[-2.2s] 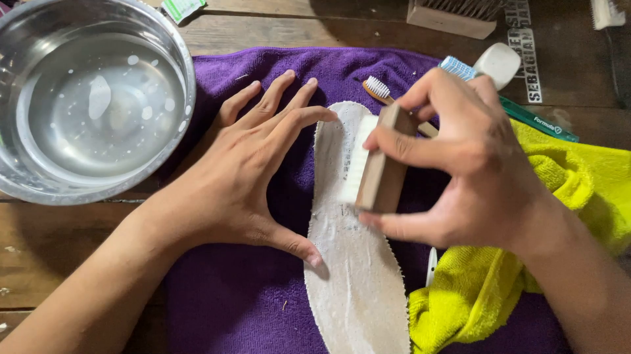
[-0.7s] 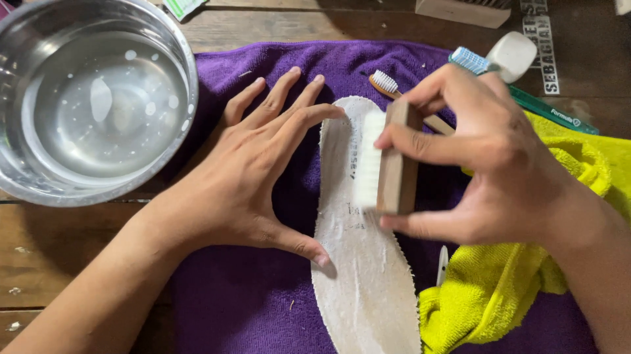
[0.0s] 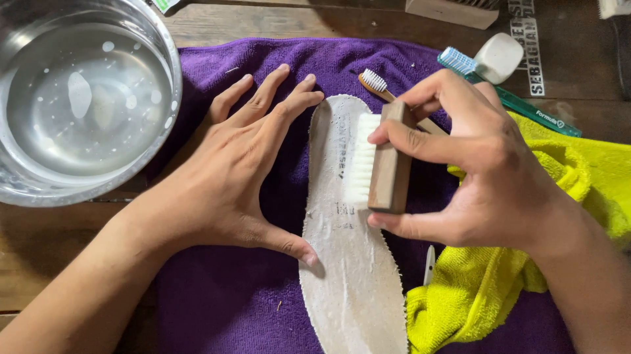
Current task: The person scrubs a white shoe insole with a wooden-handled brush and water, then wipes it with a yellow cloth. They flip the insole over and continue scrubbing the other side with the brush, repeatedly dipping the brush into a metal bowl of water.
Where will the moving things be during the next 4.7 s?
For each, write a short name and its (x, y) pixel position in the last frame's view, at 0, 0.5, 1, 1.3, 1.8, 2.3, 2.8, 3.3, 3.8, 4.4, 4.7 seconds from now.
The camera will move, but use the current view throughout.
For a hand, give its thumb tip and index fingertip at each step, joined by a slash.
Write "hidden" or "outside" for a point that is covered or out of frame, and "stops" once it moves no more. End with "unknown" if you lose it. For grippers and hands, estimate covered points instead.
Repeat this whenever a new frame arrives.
wooden brush with white bristles: (381, 160) (370, 167) (336, 133) (327, 127) (308, 173) (371, 202) (375, 145) (383, 216) (385, 149) (398, 189) (400, 199)
left hand: (314, 276)/(320, 100) (312, 273)/(317, 105) (311, 277)/(313, 105) (312, 275)/(309, 109) (312, 274)/(301, 80) (312, 276)/(311, 122) (315, 275)/(322, 104) (308, 283)/(322, 100) (309, 290)/(326, 104) stops
right hand: (366, 219)/(376, 144) (354, 233)/(360, 141) (309, 195)/(315, 101) (299, 180)/(314, 89) (285, 218)/(296, 136) (360, 256)/(358, 166) (356, 196)/(373, 105) (376, 270)/(371, 193) (374, 205)/(388, 134) (395, 246)/(385, 178) (398, 252)/(388, 189)

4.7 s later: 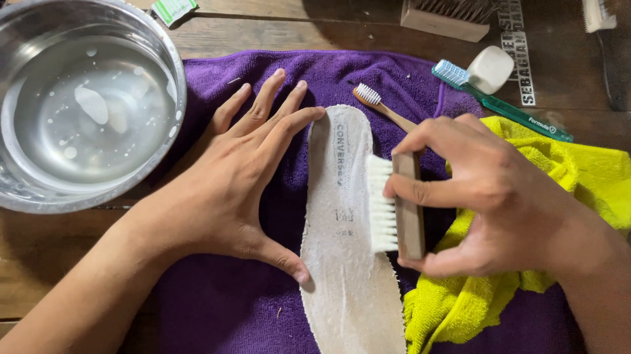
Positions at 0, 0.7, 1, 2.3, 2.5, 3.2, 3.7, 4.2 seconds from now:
wooden brush with white bristles: (397, 206) (402, 243) (401, 228) (454, 198) (453, 169) (429, 76) stops
yellow cloth: (547, 177) (547, 177) (547, 177) (547, 177) (547, 177) (547, 177) (537, 247) (583, 224)
right hand: (395, 259)/(385, 196) (410, 286)/(392, 233) (400, 270)/(391, 209) (466, 271)/(440, 163) (462, 232)/(464, 123) (523, 88)/(530, 50) (490, 175)/(495, 177) outside

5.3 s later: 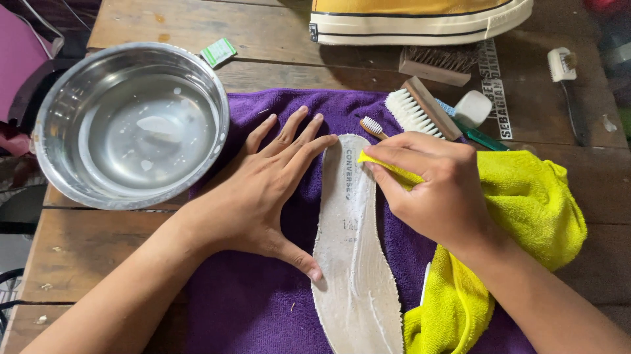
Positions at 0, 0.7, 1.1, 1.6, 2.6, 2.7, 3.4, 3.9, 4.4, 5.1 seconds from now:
yellow cloth: (508, 206) (522, 235) (501, 246) (485, 267) (463, 287) (458, 287) (461, 280) (461, 278) (460, 288) (466, 220)
left hand: (317, 289)/(339, 140) (315, 285)/(336, 147) (315, 287)/(339, 146) (318, 287)/(347, 159) (316, 291)/(340, 146) stops
right hand: (369, 156)/(364, 155) (384, 189)/(361, 191) (381, 264)/(366, 268) (391, 352)/(368, 351) (381, 128)/(372, 122) (372, 144)/(359, 140) (385, 171)/(352, 163) (373, 172)/(349, 169) (373, 190)/(346, 186) (372, 225)/(349, 222)

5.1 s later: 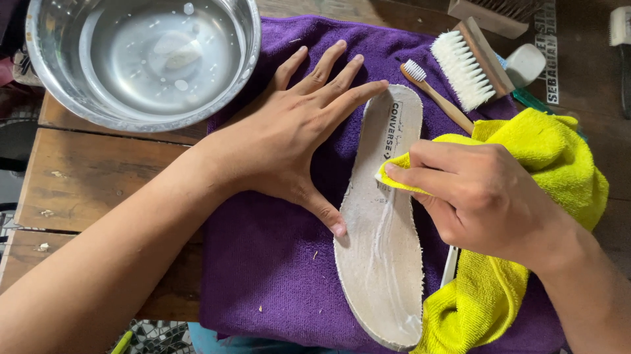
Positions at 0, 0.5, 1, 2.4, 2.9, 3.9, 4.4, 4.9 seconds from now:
yellow cloth: (532, 172) (511, 189) (507, 205) (499, 271) (508, 151) (513, 191) (494, 248) (531, 185)
left hand: (339, 247)/(384, 87) (336, 249)/(394, 108) (338, 249)/(392, 112) (338, 249)/(393, 115) (338, 249)/(393, 115) (339, 248)/(392, 116) (336, 248)/(383, 93) (335, 250)/(382, 95)
right hand: (408, 177)/(383, 173) (417, 253)/(381, 243) (388, 318)/(399, 310) (409, 201)/(408, 187) (388, 235)/(409, 197) (411, 276)/(404, 284) (438, 102)/(427, 92) (418, 107)/(403, 91)

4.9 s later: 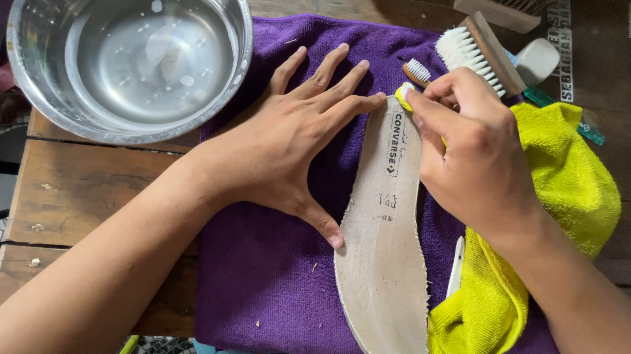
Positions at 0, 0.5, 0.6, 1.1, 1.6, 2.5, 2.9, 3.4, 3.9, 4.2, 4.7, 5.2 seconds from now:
yellow cloth: (542, 192) (546, 196) (549, 194) (544, 191) (539, 191) (514, 188) (518, 193) (512, 195) (510, 203) (509, 207) (513, 214) (504, 188)
left hand: (334, 260)/(381, 97) (336, 259)/(379, 100) (337, 258)/(378, 99) (338, 259)/(377, 98) (338, 260)/(375, 99) (338, 260)/(378, 100) (362, 188)/(395, 127) (379, 181)/(392, 131) stops
right hand: (420, 108)/(404, 92) (414, 119)/(387, 108) (413, 117)/(383, 107) (396, 126)/(379, 133) (386, 153)/(374, 167) (372, 235)/(345, 237) (364, 244)/(346, 246) (371, 275)/(370, 297) (372, 327)/(371, 334) (364, 351)/(388, 343) outside (428, 307)/(432, 305)

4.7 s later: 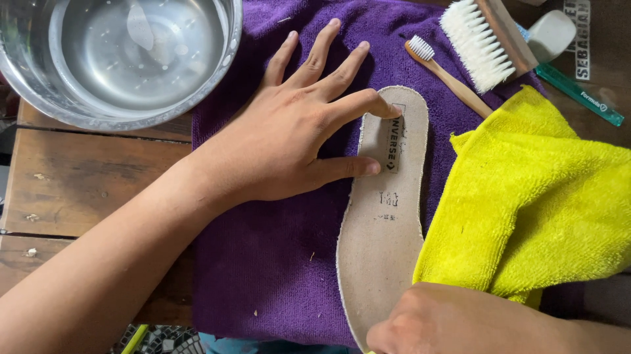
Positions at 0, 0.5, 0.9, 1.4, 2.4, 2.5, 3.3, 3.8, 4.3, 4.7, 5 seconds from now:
yellow cloth: (523, 202) (514, 172) (525, 167) (525, 190) (516, 221) (518, 222) (533, 185) (529, 190) (532, 200) (519, 206) (536, 190)
left hand: (380, 170)/(393, 118) (378, 170)/(394, 119) (379, 171)/(395, 115) (381, 172)/(396, 115) (382, 180)/(381, 92) (382, 180)/(382, 92) (380, 180)/(401, 106) (378, 176)/(402, 107) (378, 176)/(399, 106) (377, 174)/(402, 106) (379, 177)/(391, 79)
right hand: outside (430, 299)/(434, 297) (396, 221)/(393, 221) (423, 311)/(399, 290) (447, 104)/(422, 110) (446, 107)/(423, 115) (404, 271)/(421, 280) (408, 323)/(448, 325) (350, 288)/(336, 280) outside outside

